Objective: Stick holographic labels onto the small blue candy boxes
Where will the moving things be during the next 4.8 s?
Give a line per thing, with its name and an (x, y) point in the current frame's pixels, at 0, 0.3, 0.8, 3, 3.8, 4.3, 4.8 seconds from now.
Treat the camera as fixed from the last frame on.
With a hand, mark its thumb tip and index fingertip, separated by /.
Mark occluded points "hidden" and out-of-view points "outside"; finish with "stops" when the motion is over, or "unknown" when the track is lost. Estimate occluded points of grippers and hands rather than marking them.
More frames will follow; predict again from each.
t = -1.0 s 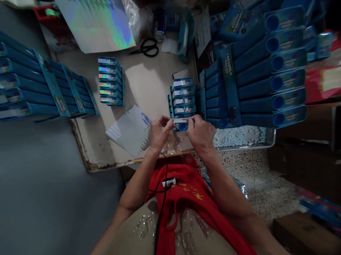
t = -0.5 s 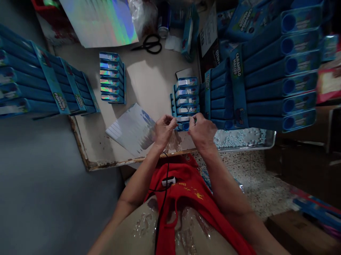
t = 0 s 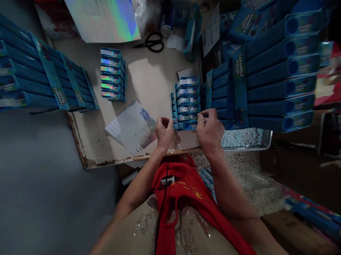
holographic label sheet: (132, 128) (132, 128) (132, 128) (134, 133) (134, 137) (133, 138) (118, 135)
pack of blue candy boxes: (188, 103) (188, 103) (188, 103) hidden (102, 66) stops
holographic label strip: (185, 118) (98, 82) stops
holographic label strip: hidden hidden (187, 133) (97, 92) stops
left hand: (174, 120)/(170, 123) (185, 133)/(183, 129) (182, 131)/(178, 136) unknown
right hand: (199, 114)/(200, 115) (197, 111)/(200, 116) (195, 129)/(199, 124) (158, 139)/(158, 137) (142, 119)/(136, 112) (142, 125)/(136, 120) (164, 129)/(163, 131)

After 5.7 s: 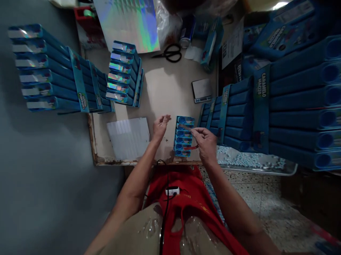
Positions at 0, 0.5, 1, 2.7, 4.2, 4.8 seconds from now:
holographic label sheet: (128, 138) (128, 138) (128, 138) (128, 138) (139, 145) (142, 148)
holographic label strip: (185, 127) (182, 124) (183, 121) stops
left hand: (170, 114)/(172, 117) (180, 120)/(176, 123) (180, 118)/(175, 121) unknown
right hand: (191, 129)/(192, 132) (187, 123)/(187, 126) (188, 119)/(188, 123) (187, 127)/(195, 126) (151, 121)/(148, 117) (154, 133)/(151, 131)

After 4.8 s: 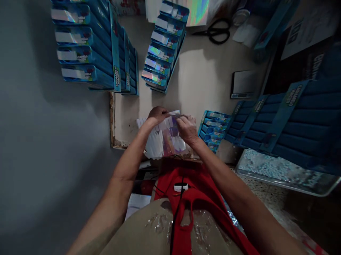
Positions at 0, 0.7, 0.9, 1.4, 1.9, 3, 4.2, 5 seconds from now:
holographic label sheet: (164, 137) (166, 138) (165, 138) (162, 129) (162, 128) (162, 128) (170, 134) (171, 133)
holographic label strip: hidden hidden (178, 116) (199, 128) (206, 134) (211, 131) hidden hidden
left hand: (169, 116)/(169, 117) (170, 117)/(171, 118) (170, 117)/(170, 117) (176, 110)/(175, 110) (206, 130)/(200, 130) (194, 122)/(190, 119) (177, 119)/(175, 116) (175, 118)/(176, 116)
right hand: (177, 123)/(174, 120) (180, 123)/(177, 114) (180, 123)/(177, 114) (198, 133)/(203, 123) (211, 137)/(218, 131) (220, 128)/(227, 128) (187, 115)/(187, 112) (184, 113)/(186, 115)

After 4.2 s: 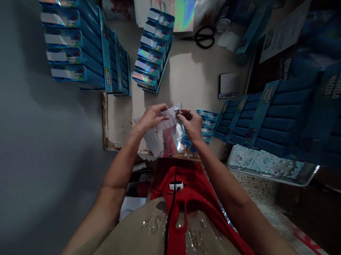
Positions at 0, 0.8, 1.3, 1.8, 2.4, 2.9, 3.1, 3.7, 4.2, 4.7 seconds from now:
holographic label sheet: (163, 133) (163, 132) (150, 124) (147, 119) stops
holographic label strip: (178, 110) (178, 111) (187, 100) (192, 117) (187, 119) (172, 119) (173, 122) (197, 135) stops
left hand: (169, 119)/(167, 116) (166, 118)/(168, 116) (158, 109)/(160, 108) (187, 118)/(183, 110) (184, 118)/(180, 121) (169, 115)/(165, 121) (169, 118)/(165, 123) (192, 133)/(188, 136) (195, 131)/(192, 134) (194, 133)/(188, 135)
right hand: (177, 115)/(178, 111) (175, 112)/(177, 114) (189, 104)/(193, 109) (193, 119)/(193, 121) (193, 124)/(195, 127) (188, 122)/(187, 122) (180, 124)/(178, 122) (201, 135)/(199, 137) (203, 132)/(201, 136) (204, 133)/(211, 136)

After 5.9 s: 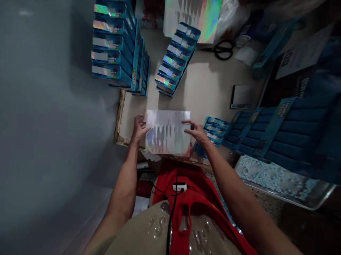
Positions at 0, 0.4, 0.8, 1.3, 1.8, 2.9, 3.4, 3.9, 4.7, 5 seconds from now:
holographic label sheet: (168, 132) (171, 127) (171, 129) (175, 137) (167, 133) (173, 131) (173, 133) (165, 129) (165, 125) (165, 125)
holographic label strip: hidden hidden hidden hidden hidden hidden (155, 129) (160, 140) (203, 152) (207, 147)
left hand: (151, 128)/(146, 118) (159, 130)/(156, 120) (154, 127)/(153, 127) (175, 125)/(174, 124) (152, 123)/(149, 127) (154, 125)/(154, 127) (153, 126)/(152, 130) (144, 121)/(143, 122) (200, 148)/(195, 147) (205, 144)/(199, 144)
right hand: (184, 130)/(182, 122) (190, 128)/(187, 120) (188, 122)/(189, 122) (181, 124)/(181, 124) (176, 119)/(182, 120) (157, 132)/(151, 126) (156, 134)/(153, 132) (162, 142)/(164, 143) (207, 154)/(207, 157) (213, 147)/(212, 150)

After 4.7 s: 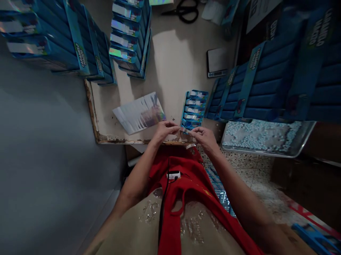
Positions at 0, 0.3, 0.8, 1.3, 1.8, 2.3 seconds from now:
holographic label strip: (185, 130) (189, 125) stops
left hand: (182, 127)/(178, 128) (186, 122)/(182, 124) (185, 121)/(179, 121) (189, 135)/(185, 134) (183, 129)/(182, 134) (185, 129)/(183, 133)
right hand: (189, 131)/(191, 134) (195, 123)/(196, 128) (194, 123)/(203, 124) (192, 118)/(198, 126) (192, 129)/(201, 128) (192, 127)/(203, 130)

